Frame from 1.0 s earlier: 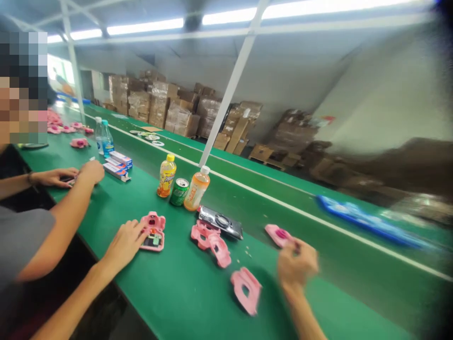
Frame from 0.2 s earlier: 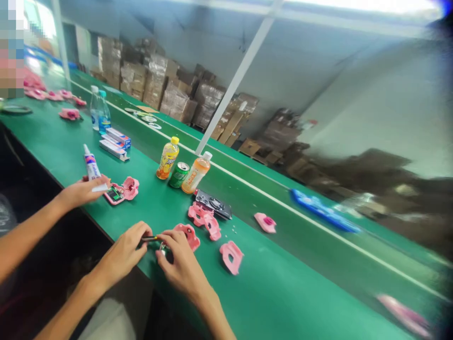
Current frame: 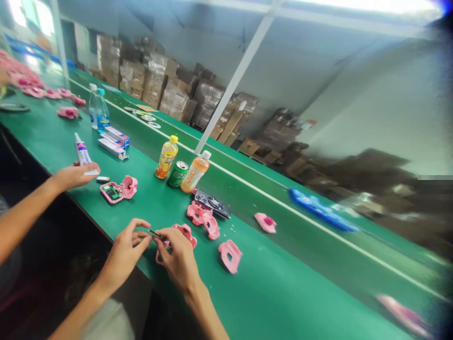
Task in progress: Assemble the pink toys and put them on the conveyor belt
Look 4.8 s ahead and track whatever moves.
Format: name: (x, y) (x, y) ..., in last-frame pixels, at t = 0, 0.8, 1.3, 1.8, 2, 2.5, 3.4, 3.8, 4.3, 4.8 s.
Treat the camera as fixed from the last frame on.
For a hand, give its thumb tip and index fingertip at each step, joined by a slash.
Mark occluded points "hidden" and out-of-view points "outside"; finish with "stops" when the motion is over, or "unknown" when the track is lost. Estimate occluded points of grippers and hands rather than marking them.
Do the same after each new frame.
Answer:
left hand: (152, 234)/(151, 231) (165, 231)/(169, 237) (165, 230)/(167, 237) (167, 230)/(168, 236) (166, 230)/(169, 232) (166, 232)/(169, 232) (167, 229)/(168, 239) (168, 232)/(167, 244) (164, 226)/(163, 233) (158, 222)/(160, 224)
right hand: (156, 240)/(152, 237) (164, 230)/(160, 233) (163, 228)/(160, 231) (165, 232)/(162, 236) (163, 233)/(161, 234) (161, 233)/(159, 234) (166, 234)/(161, 236) (165, 237)/(161, 237) (163, 235)/(156, 230) (171, 247)/(167, 250)

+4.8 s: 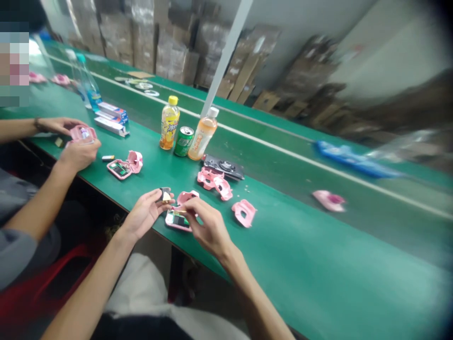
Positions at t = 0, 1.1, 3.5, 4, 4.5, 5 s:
pink toy camera: (180, 213) (180, 213) (180, 213) (183, 198) (186, 199) (188, 202)
silver battery with yellow tape: (166, 195) (172, 201) (183, 209) (178, 215) stops
left hand: (167, 191)/(169, 192) (176, 196)/(175, 201) (179, 214)/(181, 209) (181, 219)/(183, 213) (170, 213)/(180, 209) (170, 215)/(179, 212)
right hand: (182, 211)/(179, 213) (176, 200)/(172, 201) unknown

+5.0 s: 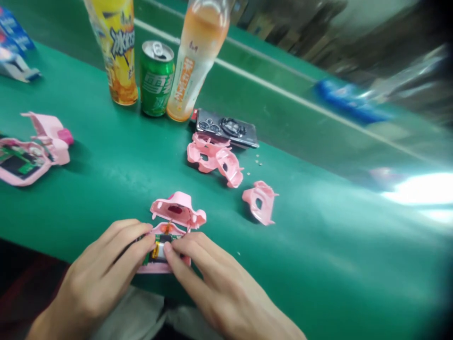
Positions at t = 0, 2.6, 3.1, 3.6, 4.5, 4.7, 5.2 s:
pink toy camera: (170, 231) (182, 241) (224, 297) (318, 242) (452, 163) stops
pink toy camera: (32, 151) (32, 151) (32, 151) (39, 175) hidden hidden hidden
right hand: (174, 267)/(164, 269) (229, 284)/(193, 254) (239, 337)/(228, 297) unknown

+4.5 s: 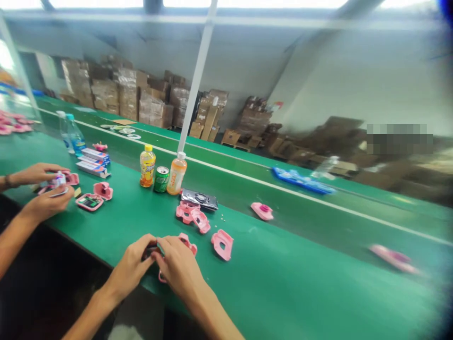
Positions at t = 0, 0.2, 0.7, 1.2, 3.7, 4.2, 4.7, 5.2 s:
pink toy camera: (177, 253) (159, 252) (159, 252) (159, 252) (154, 236) (156, 229) (168, 235) (176, 239)
silver battery with yellow tape: (156, 247) (153, 243) (153, 244) (152, 248) (161, 263) (163, 261) (166, 271) (170, 270)
left hand: (157, 250)/(158, 247) (154, 244)/(157, 238) (157, 245)/(161, 237) (157, 244)/(160, 236) (165, 267)/(170, 252) (163, 269)/(165, 241) (155, 262)/(164, 255) (157, 263)/(164, 261)
right hand: (158, 252)/(155, 244) (153, 253)/(150, 251) (156, 241)/(151, 242) (156, 242)/(154, 245) (172, 271)/(163, 265) (168, 263)/(161, 259) (175, 278)/(167, 268) (178, 275)/(168, 273)

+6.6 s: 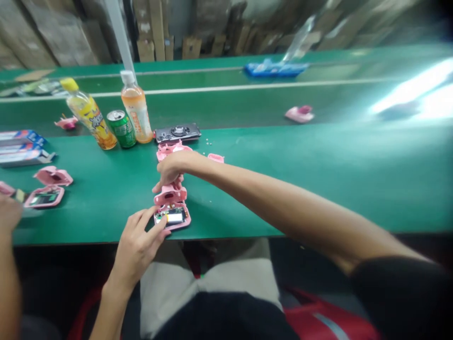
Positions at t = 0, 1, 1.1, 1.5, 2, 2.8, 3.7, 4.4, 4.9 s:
pink toy camera: (172, 208) (143, 198) (141, 193) (143, 188) (147, 180) (193, 191) (259, 120) stops
pink toy camera: (48, 189) (48, 189) (48, 189) (48, 189) (48, 189) (48, 189) (128, 204) (150, 215) (150, 215)
silver battery with yellow tape: (174, 217) (144, 207) (142, 200) hidden hidden hidden hidden hidden hidden
silver battery with yellow tape: hidden hidden hidden hidden hidden hidden (113, 202) (127, 214) (122, 210)
left hand: (164, 228)/(168, 218) (122, 197)/(126, 178) (117, 195)/(125, 178) (122, 190)/(131, 181) (127, 181)/(134, 175) (148, 217)/(143, 200) (128, 215)/(119, 207) (119, 213)/(116, 214) (116, 206)/(120, 203)
right hand: (145, 175)/(173, 184) (143, 187)/(132, 198) (138, 174)/(142, 182) (139, 200)/(148, 198) (157, 189)/(151, 186) (204, 180)/(207, 180) (184, 169)/(179, 164) (116, 211)/(115, 213) (117, 204)/(120, 209)

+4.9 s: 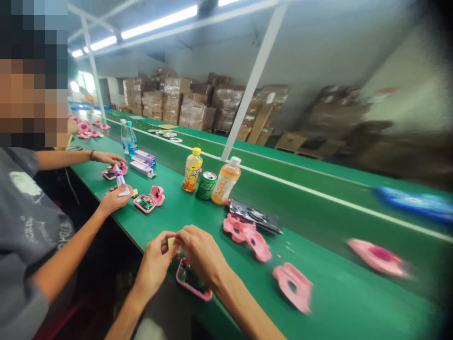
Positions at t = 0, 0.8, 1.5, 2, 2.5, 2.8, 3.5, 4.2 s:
pink toy camera: (193, 280) (193, 280) (193, 280) (193, 280) (207, 269) (205, 281) (207, 287) (205, 284)
silver battery with yellow tape: (171, 244) (184, 248) (195, 249) (204, 281) (205, 289) (211, 286) (214, 300) (208, 286)
left hand: (181, 242)/(180, 239) (188, 239)/(192, 238) (193, 249)/(187, 233) (203, 287)/(203, 249) (207, 294)/(217, 267) (196, 283)/(201, 264) (192, 283)/(203, 272) (195, 296)/(203, 278)
right hand: (180, 239)/(178, 244) (185, 257)/(184, 260) unknown

